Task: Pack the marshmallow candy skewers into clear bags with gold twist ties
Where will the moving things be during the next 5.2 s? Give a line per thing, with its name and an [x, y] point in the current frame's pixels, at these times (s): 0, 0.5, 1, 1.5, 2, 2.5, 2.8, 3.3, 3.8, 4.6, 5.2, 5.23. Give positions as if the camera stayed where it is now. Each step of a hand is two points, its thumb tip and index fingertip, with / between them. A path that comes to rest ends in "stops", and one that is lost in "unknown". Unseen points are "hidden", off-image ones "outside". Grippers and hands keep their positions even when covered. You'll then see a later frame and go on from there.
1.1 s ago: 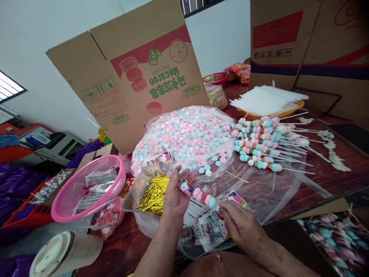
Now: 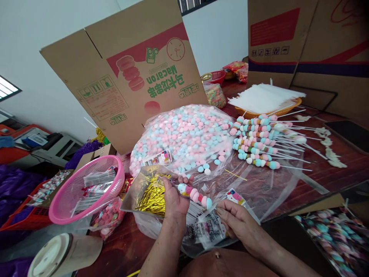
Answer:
pastel marshmallow skewer: [195, 195] [200, 193] [198, 196] [194, 195] [196, 196] [199, 193] [198, 196] [205, 197] [201, 198] [200, 196] [205, 197] [205, 197]
clear printed candy bag: [183, 189] [185, 188] [186, 189] [184, 188] [189, 191] [190, 187] [189, 191] [191, 195] [190, 193] [190, 191] [194, 193] [194, 193]
left hand: [163, 177]/[176, 179] [164, 178]/[179, 181] [172, 175]/[183, 181] [164, 176]/[178, 181] [182, 175]/[191, 181] [188, 178]/[198, 184] [177, 173]/[183, 173] [179, 178]/[189, 182] [175, 175]/[189, 178] [179, 177]/[190, 176] [187, 174]/[198, 180] [188, 174]/[199, 181]
right hand: [216, 207]/[220, 220] [227, 209]/[222, 211] [222, 212]/[220, 220] [215, 211]/[218, 223] [220, 213]/[217, 221] [220, 208]/[220, 216] [220, 208]/[224, 219] [233, 206]/[226, 206] [224, 211]/[223, 218] [223, 210]/[222, 217] [228, 208]/[230, 217] [229, 208]/[230, 216]

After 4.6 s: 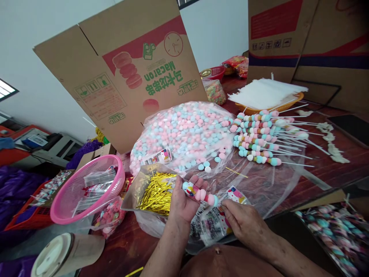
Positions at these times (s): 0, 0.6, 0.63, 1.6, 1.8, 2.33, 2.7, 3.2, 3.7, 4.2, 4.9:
pastel marshmallow skewer: [201, 195] [206, 195] [206, 195] [204, 194] [194, 187] [192, 187] [195, 184] [199, 195] [208, 214] [198, 220] [185, 251]
clear printed candy bag: [190, 189] [195, 191] [195, 191] [201, 191] [193, 186] [190, 185] [194, 182] [202, 195] [209, 213] [199, 219] [186, 250]
left hand: [180, 176]/[190, 174] [188, 172]/[199, 178] [188, 173]/[199, 179] [199, 173]/[204, 180] [195, 172]/[200, 181] [197, 177]/[200, 184] [209, 183]/[221, 196] [197, 203]/[194, 181] [209, 203]/[214, 212] [206, 211]/[209, 220] [202, 239]/[202, 249]
right hand: [224, 208]/[223, 215] [229, 206]/[232, 215] [230, 206]/[232, 214] [216, 202]/[216, 211] [214, 202]/[214, 211] [212, 218]/[216, 228] [212, 207]/[209, 214] [229, 197]/[238, 210] [213, 189]/[221, 198] [203, 203]/[206, 213] [205, 226]/[204, 229]

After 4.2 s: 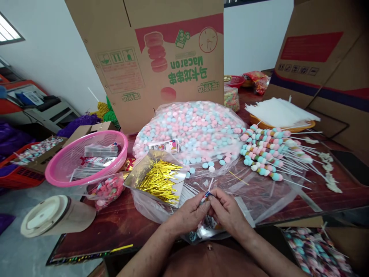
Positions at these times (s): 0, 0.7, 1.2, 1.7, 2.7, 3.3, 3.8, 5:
pastel marshmallow skewer: [202, 209] [183, 234] [153, 219] [162, 223] [191, 207] [191, 216] [208, 189] hidden
clear printed candy bag: [202, 208] [184, 234] [153, 217] [162, 221] [191, 207] [191, 214] [208, 191] hidden
gold twist tie: hidden hidden hidden [173, 194] [196, 193] [196, 193] hidden hidden
left hand: [212, 201]/[211, 211] [202, 226]/[201, 235] [159, 212]/[164, 211] [164, 199]/[168, 198] unknown
right hand: [209, 194]/[210, 204] [206, 216]/[203, 219] [169, 187]/[170, 193] [178, 197]/[183, 202] [194, 197]/[200, 201] [197, 196]/[199, 205] [211, 191]/[211, 200] unknown

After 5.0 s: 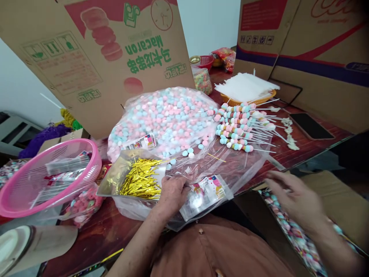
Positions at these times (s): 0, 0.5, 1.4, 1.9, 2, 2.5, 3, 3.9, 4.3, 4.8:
pastel marshmallow skewer: hidden hidden hidden hidden hidden [223, 157] [216, 170] [208, 183] [205, 189] [190, 186]
clear printed candy bag: hidden [185, 184] [199, 173] [195, 167] [195, 164] [191, 170] [192, 175] [202, 186] [202, 190] [189, 186]
left hand: [189, 188]/[190, 185] [184, 191]/[185, 195] [197, 178]/[196, 185] [189, 176]/[191, 179] [186, 175]/[189, 173] [178, 178]/[185, 174] [179, 182]/[186, 178] [203, 201]/[203, 192] [209, 200]/[207, 195] [192, 203]/[189, 177]

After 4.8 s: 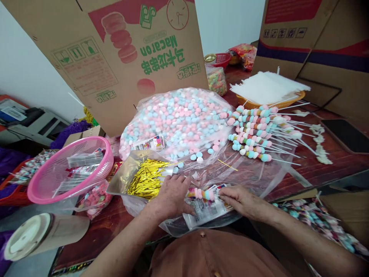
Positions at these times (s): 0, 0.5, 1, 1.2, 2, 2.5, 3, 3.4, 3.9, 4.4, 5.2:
pastel marshmallow skewer: [197, 193] [202, 197] [173, 184] [169, 182] [170, 183] [172, 186] [179, 179] [174, 171] [177, 173] [186, 194] [171, 218]
clear printed candy bag: [196, 193] [202, 197] [172, 184] [168, 182] [170, 183] [172, 186] [180, 180] [175, 172] [181, 175] [189, 191] [173, 214]
left hand: [199, 212]/[196, 184] [207, 211]/[208, 200] [162, 163]/[163, 164] [168, 161]/[170, 170] [157, 162]/[159, 169] [153, 160]/[161, 166] [175, 164]/[183, 171] [186, 169]/[190, 177] [172, 188]/[171, 166] [194, 191]/[195, 198] [189, 202]/[188, 213]
right hand: [220, 196]/[223, 206] [213, 203]/[210, 207] [192, 200]/[198, 212] [190, 203]/[195, 215] [202, 202]/[197, 206] [206, 198]/[201, 201] [189, 199]/[194, 211] [191, 193]/[186, 196] [204, 187]/[210, 199] [209, 184]/[212, 194] [186, 185]/[190, 193]

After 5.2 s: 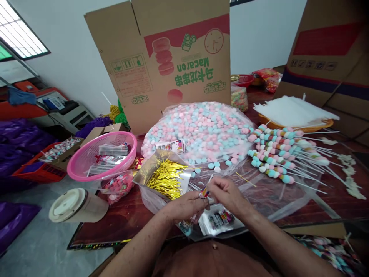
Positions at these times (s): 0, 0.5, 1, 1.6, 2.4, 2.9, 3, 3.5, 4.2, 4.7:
pastel marshmallow skewer: [193, 214] [176, 217] [178, 215] [180, 213] [195, 219] [190, 230] [192, 230] [197, 179] [208, 221] [260, 182]
clear printed candy bag: [195, 211] [178, 217] [179, 214] [181, 210] [195, 217] [192, 228] [193, 227] [197, 182] [208, 221] [260, 182]
gold twist tie: hidden hidden [180, 200] [190, 196] [201, 196] [205, 211] [205, 210] [200, 201] hidden hidden
left hand: [212, 202]/[209, 213] [201, 222]/[195, 228] unknown
right hand: [210, 186]/[212, 195] [202, 222]/[203, 228] [185, 198]/[190, 205] [190, 199]/[195, 204] [201, 199]/[200, 176] [203, 215]/[201, 230] [202, 212]/[203, 226] [206, 197]/[206, 205] [205, 193]/[217, 208] [260, 182]/[254, 180]

